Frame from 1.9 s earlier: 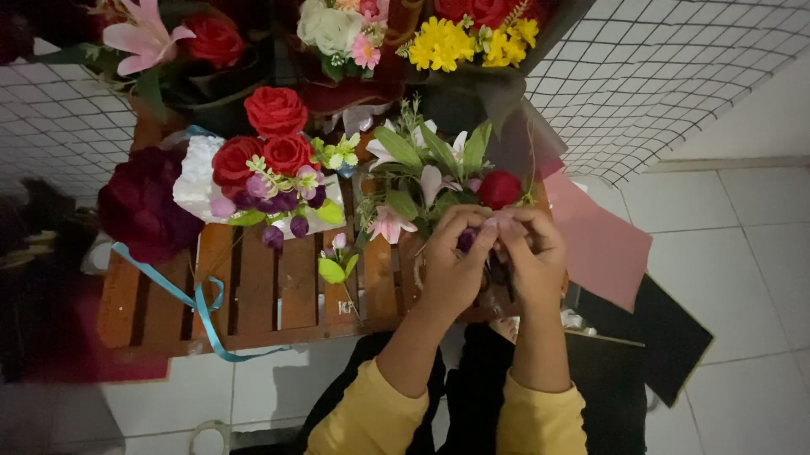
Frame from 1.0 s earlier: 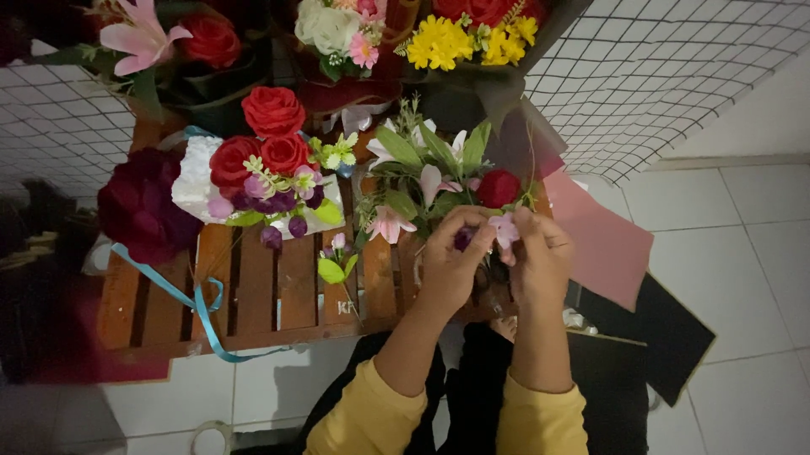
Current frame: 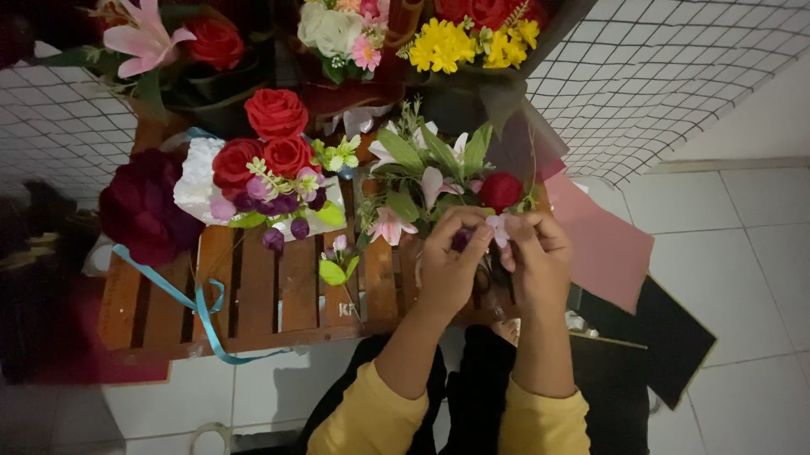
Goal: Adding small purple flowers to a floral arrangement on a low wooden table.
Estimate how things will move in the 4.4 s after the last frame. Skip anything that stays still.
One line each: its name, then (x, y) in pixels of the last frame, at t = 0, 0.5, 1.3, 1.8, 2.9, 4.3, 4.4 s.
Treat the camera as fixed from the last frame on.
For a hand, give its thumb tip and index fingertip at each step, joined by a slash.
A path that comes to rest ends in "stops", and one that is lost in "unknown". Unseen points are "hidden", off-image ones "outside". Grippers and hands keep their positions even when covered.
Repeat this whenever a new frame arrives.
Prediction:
right hand: (514, 217)/(518, 237) (506, 230)/(513, 229) (500, 233)/(506, 219) (513, 213)/(511, 227) (498, 224)/(493, 215) (485, 234)/(490, 213) (494, 228)/(488, 213)

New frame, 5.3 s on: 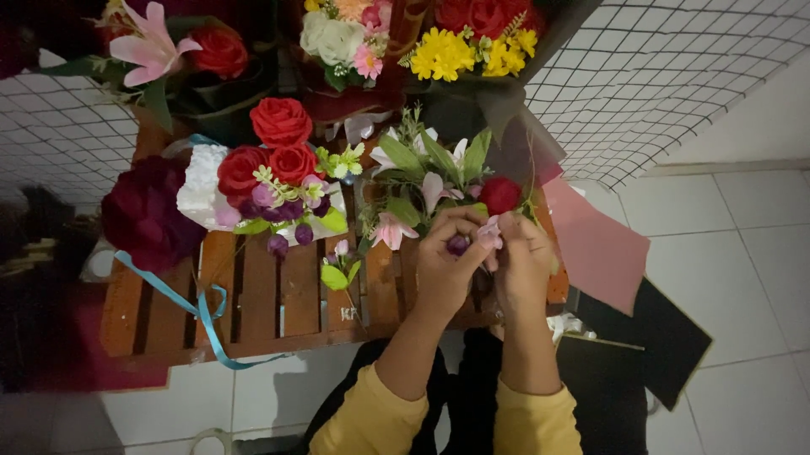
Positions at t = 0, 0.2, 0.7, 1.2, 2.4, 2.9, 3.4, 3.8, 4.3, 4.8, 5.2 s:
left hand: (494, 237)/(487, 260) (491, 236)/(482, 245) (492, 233)/(487, 252) (493, 245)/(483, 249) (485, 240)/(479, 244) (497, 241)/(490, 257) (488, 240)/(483, 247) (489, 241)/(487, 246) (480, 234)/(477, 242) (483, 240)/(479, 243) (501, 244)/(488, 254)
right hand: (506, 214)/(496, 235) (516, 219)/(487, 211) (499, 219)/(495, 232) (511, 217)/(505, 233) (493, 231)/(494, 220) (510, 217)/(501, 240) (513, 217)/(502, 235) (521, 224)/(504, 225) (487, 240)/(496, 222) (492, 240)/(488, 217) (503, 225)/(492, 237)

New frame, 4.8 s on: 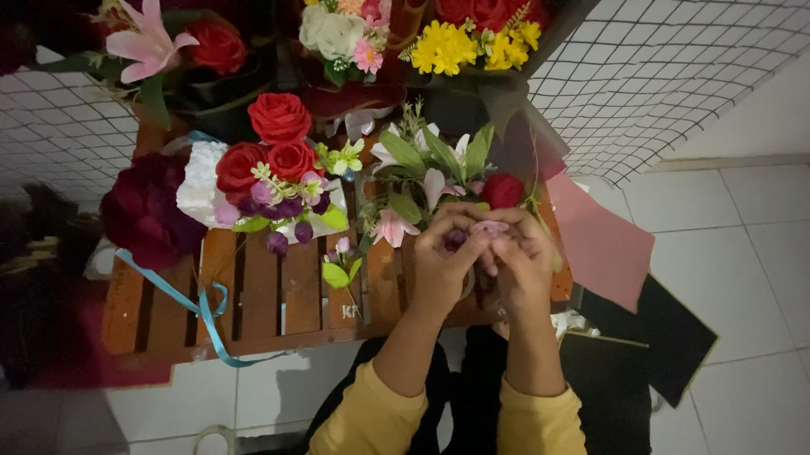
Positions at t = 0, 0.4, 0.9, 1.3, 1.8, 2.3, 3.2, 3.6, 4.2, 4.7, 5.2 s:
small purple and pink flower sprig: (478, 233) (481, 242) (486, 243) (483, 243) (483, 239) (486, 228) (487, 217) (485, 215) (488, 221) (502, 228) (513, 233)
left hand: (485, 237)/(481, 240) (504, 241)/(490, 251) (501, 245)/(487, 252) (498, 244)/(486, 249) (497, 241)/(484, 247) (455, 216)/(493, 207) (484, 239)/(479, 203) (483, 235)/(488, 211) (478, 239)/(482, 209) (488, 231)/(498, 208) (495, 234)/(511, 223)
right hand: (494, 237)/(490, 214) (506, 222)/(494, 234) (515, 223)/(510, 237) (512, 223)/(504, 232) (511, 224)/(505, 231) (526, 216)/(516, 208) (511, 228)/(506, 221) (507, 227)/(511, 214) (516, 230)/(502, 223) (489, 233)/(482, 216) (495, 232)/(500, 231)

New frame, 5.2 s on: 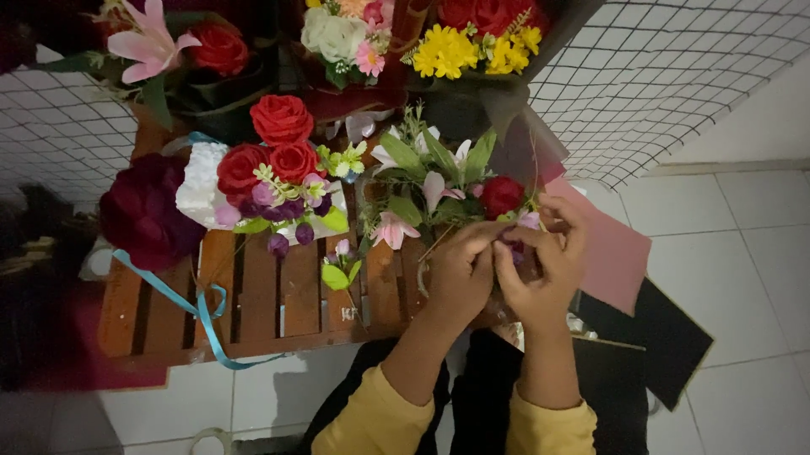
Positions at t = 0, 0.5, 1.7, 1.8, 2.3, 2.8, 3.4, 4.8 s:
small purple and pink flower sprig: (516, 236) (509, 230) (507, 234) (506, 232) (503, 230) (503, 230) (506, 228) (497, 224)
left hand: (499, 238)/(514, 227) (484, 233)/(502, 223) (500, 235)/(496, 223) (500, 235)/(496, 224) (498, 235)/(494, 223) (477, 222)/(488, 233) (485, 227)/(495, 234) (491, 234)/(491, 228)
right hand: (498, 236)/(504, 234) (505, 238)/(503, 246) (499, 237)/(498, 240) (501, 238)/(501, 238) (497, 237)/(501, 226) (493, 238)/(495, 218) (500, 234)/(506, 216) (513, 223)/(514, 216)

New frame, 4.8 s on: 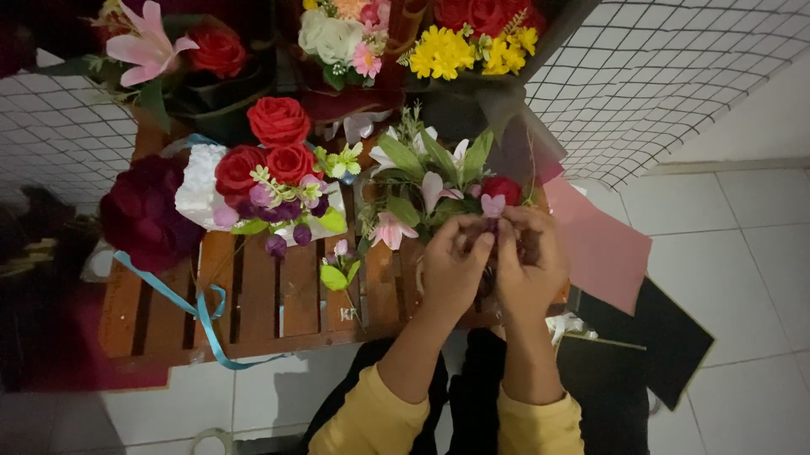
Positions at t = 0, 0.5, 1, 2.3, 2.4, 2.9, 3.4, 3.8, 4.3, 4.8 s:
left hand: (487, 233)/(487, 227) (481, 234)/(488, 223) (476, 224)/(483, 224) (464, 219)/(472, 225) (465, 220)/(472, 226) (475, 223)/(481, 228) (480, 225)/(483, 226) (481, 226)/(485, 229) stops
right hand: (508, 222)/(509, 215) (512, 228)/(492, 229) (485, 231)/(486, 226) (489, 236)/(487, 241) (487, 235)/(487, 239) (509, 224)/(503, 232) (494, 232)/(502, 231) (497, 230)/(503, 229) (497, 225)/(511, 227) (502, 224)/(512, 229)

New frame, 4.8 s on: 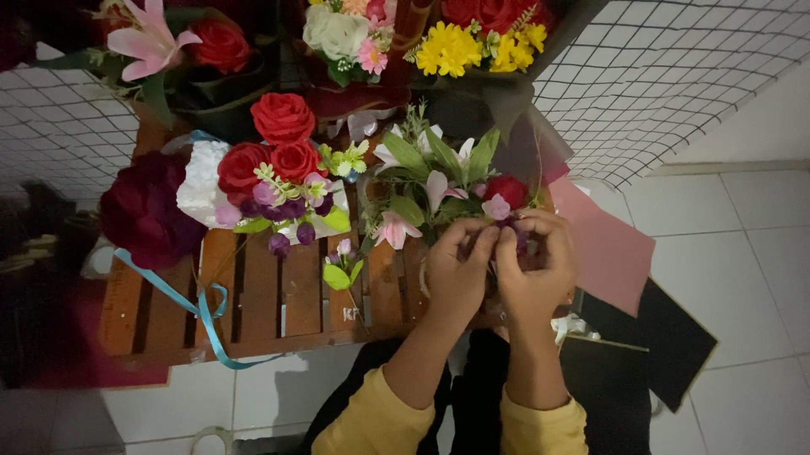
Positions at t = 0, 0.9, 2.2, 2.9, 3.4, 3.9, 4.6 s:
small purple and pink flower sprig: (504, 225) (505, 225) (493, 219) (488, 228) (493, 233) (486, 229) (487, 229)
left hand: (491, 231)/(496, 233) (496, 232)/(500, 232) (489, 230)/(482, 216) (479, 230)/(483, 227) (483, 232)/(487, 234) (478, 228)/(478, 223) (478, 227)/(477, 232)
right hand: (508, 225)/(518, 230) (513, 233)/(516, 226) (509, 218)/(517, 223) (510, 233)/(490, 235) (504, 240)/(506, 244) (492, 242)/(496, 231) (488, 243)/(495, 229)

